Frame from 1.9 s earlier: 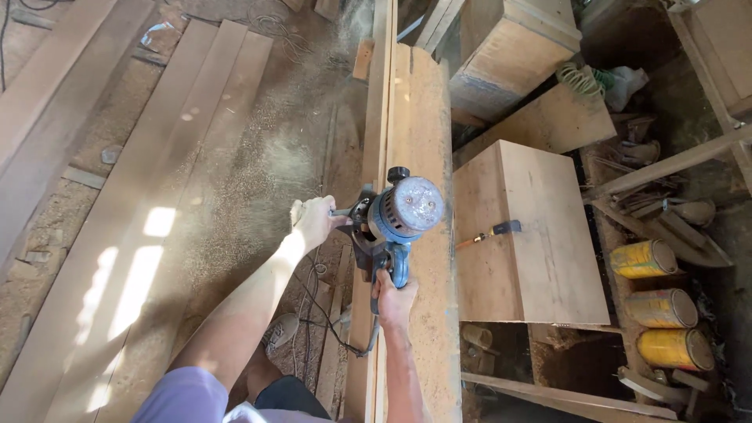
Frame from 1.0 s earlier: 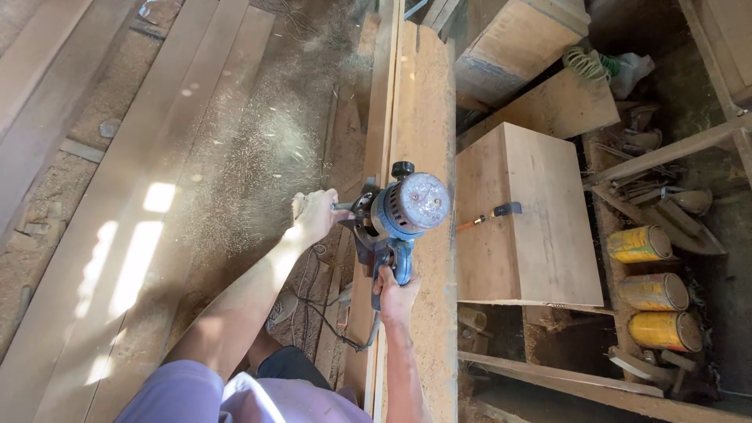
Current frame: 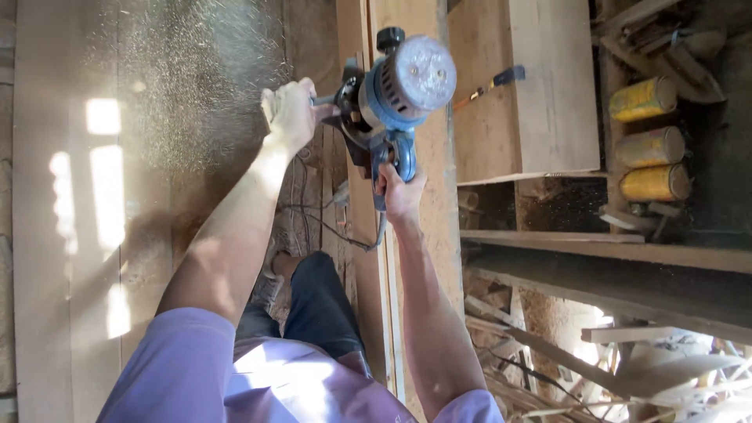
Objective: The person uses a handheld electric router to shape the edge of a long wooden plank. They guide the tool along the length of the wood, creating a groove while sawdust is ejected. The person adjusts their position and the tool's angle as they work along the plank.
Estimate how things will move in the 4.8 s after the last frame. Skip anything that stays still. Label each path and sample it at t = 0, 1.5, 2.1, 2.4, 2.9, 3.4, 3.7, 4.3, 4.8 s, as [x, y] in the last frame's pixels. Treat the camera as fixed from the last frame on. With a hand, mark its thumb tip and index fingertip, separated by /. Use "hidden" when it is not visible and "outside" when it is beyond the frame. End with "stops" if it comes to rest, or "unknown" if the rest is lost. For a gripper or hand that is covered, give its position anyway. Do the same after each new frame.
blue and silver electric router: [391, 101] [389, 92] [390, 105] [389, 112] [392, 129] [391, 139] [391, 142] [389, 155] [390, 162]
left hand: [339, 109]/[314, 108] [331, 108]/[306, 101] [331, 117]/[308, 111] [331, 122]/[308, 115] [331, 136]/[310, 128] [336, 145]/[314, 139] [336, 151]/[313, 144] [334, 159]/[314, 152] [336, 169]/[315, 161]
right hand: [381, 167]/[386, 171] [378, 164]/[382, 165] [379, 175]/[380, 180] [378, 180]/[380, 183] [379, 195]/[382, 196] [382, 203]/[384, 203] [380, 206]/[382, 204] [379, 217]/[383, 215] [381, 227]/[383, 225]

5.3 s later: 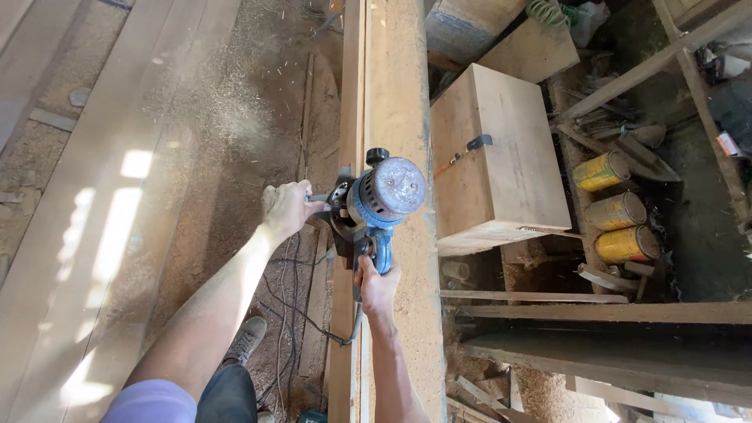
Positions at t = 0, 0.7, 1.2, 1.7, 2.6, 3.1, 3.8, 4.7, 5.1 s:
blue and silver electric router: [375, 203] [376, 215] [377, 222] [379, 229] [377, 238] [374, 247] [373, 256] [377, 267] [377, 271]
left hand: [327, 206]/[309, 199] [327, 218]/[308, 211] [327, 226]/[310, 217] [327, 228]/[310, 219] [325, 236]/[308, 227] [326, 248]/[307, 239] [322, 255]/[304, 247] [322, 263]/[307, 254] [320, 267]/[304, 258]
right hand: [361, 259]/[364, 256] [361, 272]/[363, 272] [361, 278]/[363, 280] [362, 283]/[364, 284] [360, 294]/[362, 293] [358, 307]/[361, 312] [357, 316]/[359, 315] [358, 328]/[360, 331] [357, 332]/[359, 337]

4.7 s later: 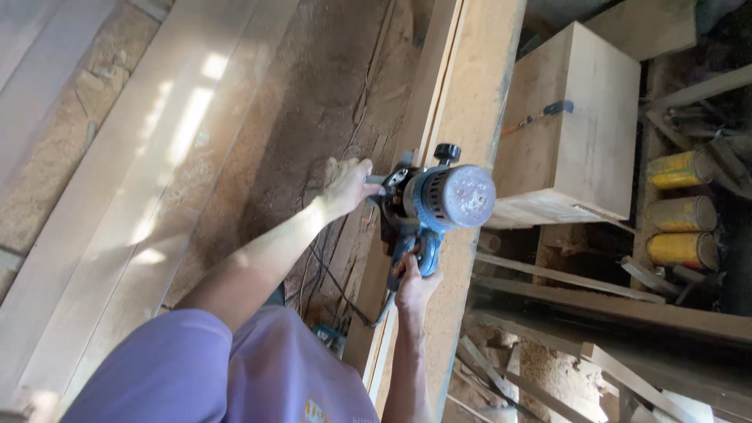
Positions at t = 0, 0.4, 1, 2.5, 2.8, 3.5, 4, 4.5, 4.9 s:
blue and silver electric router: [435, 204] [435, 208] [429, 217] hidden [411, 200] [416, 257] [432, 218] [434, 221] [432, 224]
right hand: [405, 253]/[406, 256] [403, 257]/[405, 261] [401, 268]/[403, 269] unknown

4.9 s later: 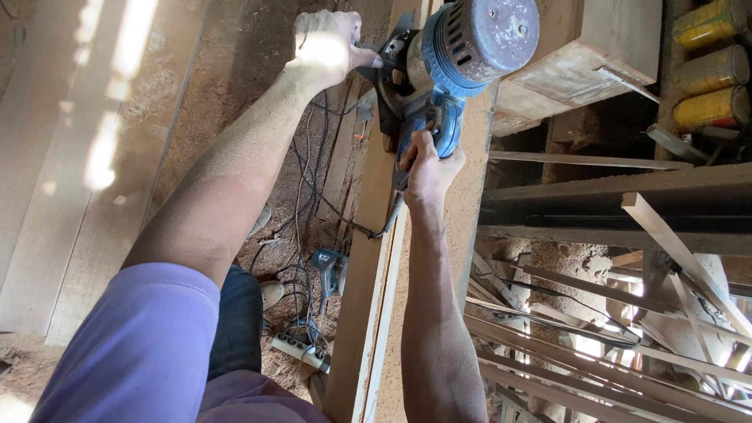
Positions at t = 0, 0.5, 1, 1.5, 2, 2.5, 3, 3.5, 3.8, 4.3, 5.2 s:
blue and silver electric router: [448, 63] [445, 68] [447, 76] [445, 86] [442, 88] [441, 100] [438, 113] [433, 120] [430, 125] [423, 145] [417, 164]
left hand: [383, 62]/[355, 44] [382, 69]/[350, 53] [379, 79]/[359, 67] [373, 84]/[351, 70] [370, 90]/[348, 75] [370, 98]/[349, 83] [366, 109]/[347, 94] [367, 120]/[348, 98] [367, 128]/[343, 104] [363, 143]/[338, 121] [357, 162]/[333, 140]
right hand: [416, 134]/[417, 137] [414, 143]/[416, 145] [415, 154]/[415, 158] [409, 161]/[414, 165] [406, 167]/[412, 169] [405, 176]/[412, 175] [402, 187]/[409, 186] [401, 196]/[406, 204] [397, 201]/[402, 208] [394, 221]/[398, 226] [386, 237]/[389, 234]

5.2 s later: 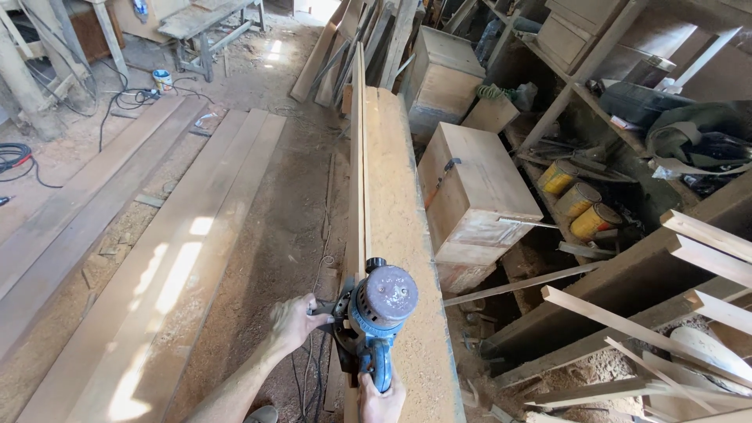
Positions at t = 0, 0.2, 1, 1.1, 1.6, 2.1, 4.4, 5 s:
blue and silver electric router: [375, 309] [375, 311] [374, 328] [375, 330] [375, 341] [376, 351] [378, 372] [386, 357]
left hand: [333, 319]/[314, 309] [333, 322]/[314, 312] [331, 339]/[312, 327] [331, 342]/[312, 330] [331, 351]/[311, 340] [330, 361]/[308, 351] [336, 366]/[308, 343] [339, 364]/[314, 349]
right hand: [362, 373]/[365, 370] [363, 376]/[366, 367] [363, 397]/[373, 377] [363, 401]/[373, 380] [363, 414]/[366, 404] outside/[371, 409] outside outside

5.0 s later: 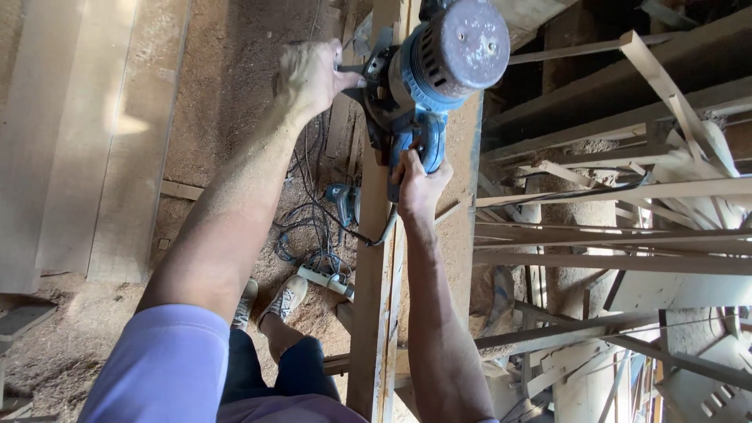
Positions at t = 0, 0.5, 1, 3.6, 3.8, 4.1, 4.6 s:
blue and silver electric router: [431, 75] [429, 84] [428, 94] [420, 153] [424, 156] [420, 168] [408, 188]
left hand: [367, 85]/[337, 63] [360, 91]/[338, 79] [359, 98]/[336, 86] [352, 159]/[333, 139] [352, 164]/[333, 145] [355, 165]/[336, 142] [345, 179]/[326, 164]
right hand: [405, 154]/[405, 155] [401, 164]/[405, 163] [399, 172]/[403, 170] unknown

